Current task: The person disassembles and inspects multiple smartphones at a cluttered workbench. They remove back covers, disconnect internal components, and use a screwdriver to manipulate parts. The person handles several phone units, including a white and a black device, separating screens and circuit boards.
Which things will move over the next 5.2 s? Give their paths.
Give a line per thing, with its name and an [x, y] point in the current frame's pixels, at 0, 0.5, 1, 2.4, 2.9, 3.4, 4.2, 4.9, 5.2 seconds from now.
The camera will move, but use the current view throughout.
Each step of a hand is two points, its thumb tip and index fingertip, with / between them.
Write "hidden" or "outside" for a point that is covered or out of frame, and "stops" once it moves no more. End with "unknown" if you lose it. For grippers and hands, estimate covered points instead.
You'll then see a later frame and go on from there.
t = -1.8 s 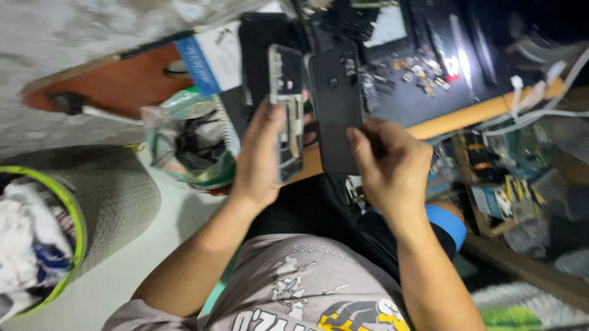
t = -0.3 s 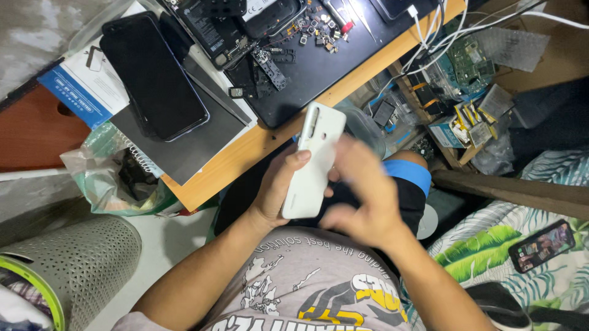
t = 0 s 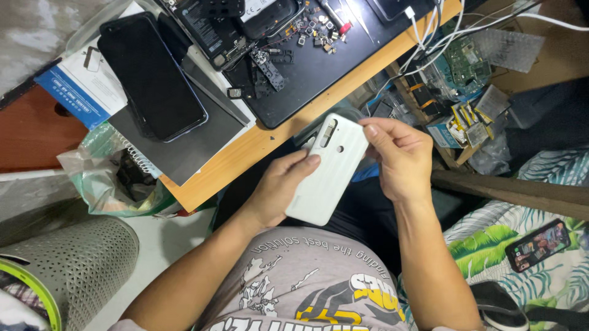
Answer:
white phone back cover: [328, 170] [314, 185] [313, 159] [359, 133] [344, 155] [330, 158] [317, 173] [317, 156] [315, 137]
left hand: [318, 156]/[334, 158] [322, 124]/[318, 134] [303, 95]/[302, 110] [369, 116]/[324, 61] [331, 150]/[322, 141] [319, 144]/[313, 144] [301, 118]/[305, 129] [294, 91]/[309, 104] [286, 76]/[302, 93]
right hand: [370, 129]/[363, 124] [342, 141]/[340, 135] [334, 184]/[333, 179] [391, 155]/[401, 144] [376, 138]/[381, 124] [366, 124]/[358, 111] [333, 146]/[328, 129] [333, 137]/[339, 143] [335, 180]/[339, 177]

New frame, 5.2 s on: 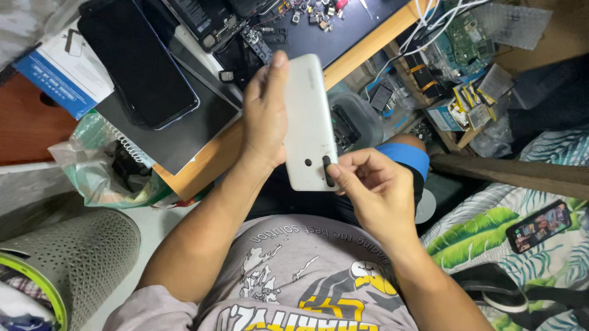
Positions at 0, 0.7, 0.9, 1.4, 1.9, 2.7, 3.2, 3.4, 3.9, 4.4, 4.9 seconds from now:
white phone back cover: [309, 123] [301, 107] [310, 106] [356, 116] [333, 132] [304, 125] [298, 132] [296, 129] [317, 126] [368, 147] [378, 146]
left hand: [276, 59]/[294, 77] [252, 40]/[279, 54] [249, 52]/[277, 60] [291, 121]/[303, 126] [306, 164]/[303, 151] [290, 121]/[295, 127] [276, 104]/[276, 101] [272, 97]/[273, 100] [280, 93]/[281, 106] [325, 133]/[339, 133] [334, 151]/[338, 133]
right hand: [331, 166]/[335, 164] [333, 175]/[333, 157] [364, 168]/[354, 152] [418, 114]/[409, 113] [400, 94]/[384, 106] [327, 147]/[322, 143] [337, 152]/[329, 147] [345, 152]/[336, 148] [365, 143]/[360, 136] [398, 179]/[401, 174] [415, 157]/[408, 161]

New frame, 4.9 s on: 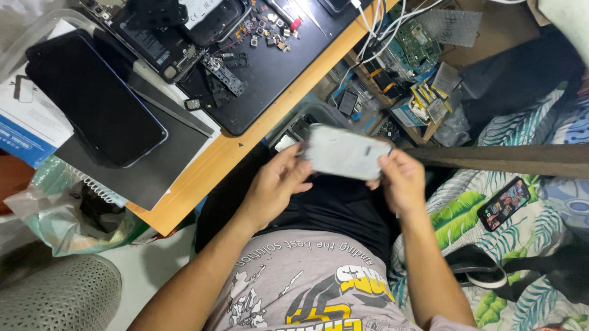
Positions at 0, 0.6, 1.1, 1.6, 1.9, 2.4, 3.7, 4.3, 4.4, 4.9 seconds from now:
white phone back cover: [348, 154] [427, 56] [476, 40] hidden hidden hidden hidden hidden hidden hidden
silver phone midframe: [348, 154] [427, 56] [476, 40] hidden hidden hidden hidden hidden hidden hidden
black smartphone: [97, 99] [97, 99] [97, 99] [97, 99] [97, 99] [97, 99] [93, 119] [93, 117] [111, 109] [194, 62]
left hand: [305, 165]/[308, 147] [285, 208]/[283, 183] [282, 200]/[281, 179] [279, 201]/[277, 181] [275, 202]/[272, 183] [272, 204]/[269, 186] [50, 170]/[62, 140] [58, 169]/[66, 139] [70, 164]/[71, 138] [71, 156]/[55, 133]
right hand: [384, 159]/[379, 164] [441, 68]/[436, 74] [485, 64]/[472, 74] outside/[549, 15] outside/[555, 9] outside/[553, 1] [124, 162]/[131, 92] [128, 143]/[138, 99] [133, 136]/[144, 104] [210, 76]/[206, 56]

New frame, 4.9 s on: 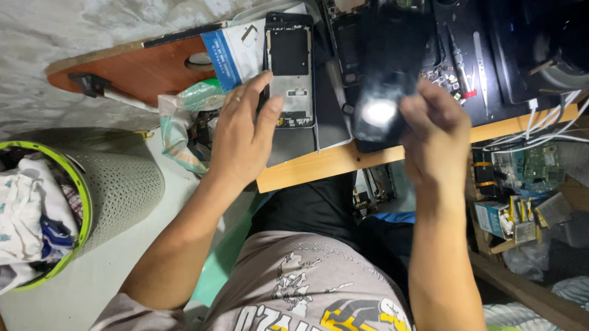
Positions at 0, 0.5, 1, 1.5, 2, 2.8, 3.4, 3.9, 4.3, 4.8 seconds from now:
black smartphone: [390, 81] [407, 172] [430, 200] [429, 203] [426, 200] [425, 200] [421, 202] [413, 224] [403, 258] [424, 230]
left hand: [279, 98]/[268, 73] [410, 186]/[409, 154] [450, 208]/[441, 154] [447, 206]/[451, 150] [428, 180]/[432, 174] [423, 183]/[448, 168] [418, 183]/[440, 167] [400, 207]/[419, 191] [371, 247]/[388, 234] [398, 220]/[433, 197]
right hand: [402, 101]/[408, 84] [409, 191]/[420, 154] [445, 218]/[419, 195] [435, 221]/[418, 196] [398, 216]/[444, 191] [392, 218]/[446, 197] [386, 220]/[444, 199] [382, 247]/[435, 216] [383, 282]/[423, 240] [419, 257]/[444, 209]

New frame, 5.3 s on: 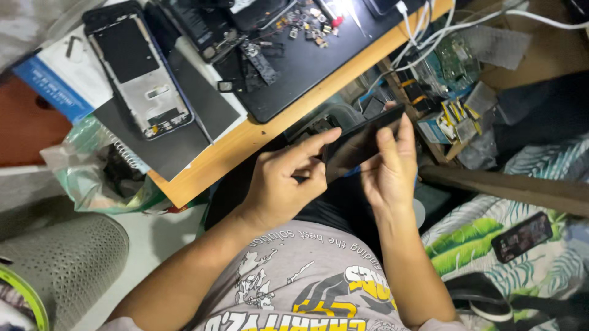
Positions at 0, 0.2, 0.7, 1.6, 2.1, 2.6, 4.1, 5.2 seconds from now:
black smartphone: [363, 143] [365, 144] [368, 140] [372, 148] [363, 147] [358, 146] [359, 155] [354, 159]
left hand: [319, 166]/[333, 130] [328, 172]/[342, 143] [339, 194]/[350, 178] [345, 202]/[348, 177] [338, 197]/[348, 166] [338, 194]/[345, 166] [332, 202]/[337, 178] [334, 197]/[337, 173]
right hand: [383, 131]/[391, 106] [381, 131]/[384, 112] [393, 124]/[376, 106] [400, 118]/[382, 97] [387, 110]/[373, 101] [382, 109]/[367, 103] [387, 124]/[376, 114] [377, 123]/[365, 120]

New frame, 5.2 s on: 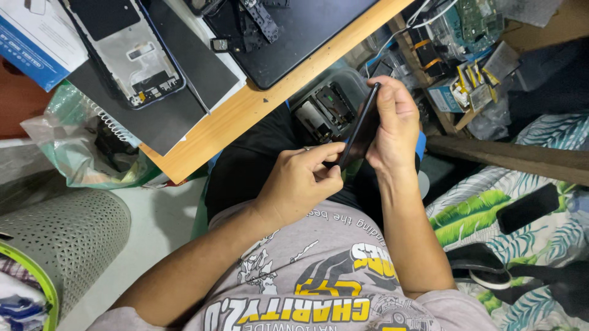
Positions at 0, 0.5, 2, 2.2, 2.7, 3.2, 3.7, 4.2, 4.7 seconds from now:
black smartphone: [360, 129] [360, 128] [339, 155] [345, 156] [347, 144] [353, 153] [356, 156] [354, 143] [359, 141]
left hand: [338, 171]/[341, 144] [345, 159]/[347, 135] [329, 117]/[336, 107] [322, 119]/[329, 106] [307, 131]/[321, 111] [314, 143]/[331, 127] [315, 148]/[329, 136] [312, 127]/[323, 115] [309, 153]/[316, 144]
right hand: [387, 87]/[372, 85] [388, 86]/[367, 91] [346, 108]/[338, 104] [327, 137]/[353, 87] [335, 178]/[361, 122] [342, 186]/[364, 130] [347, 187]/[366, 131] [364, 165]/[376, 110] [372, 137]/[397, 92]

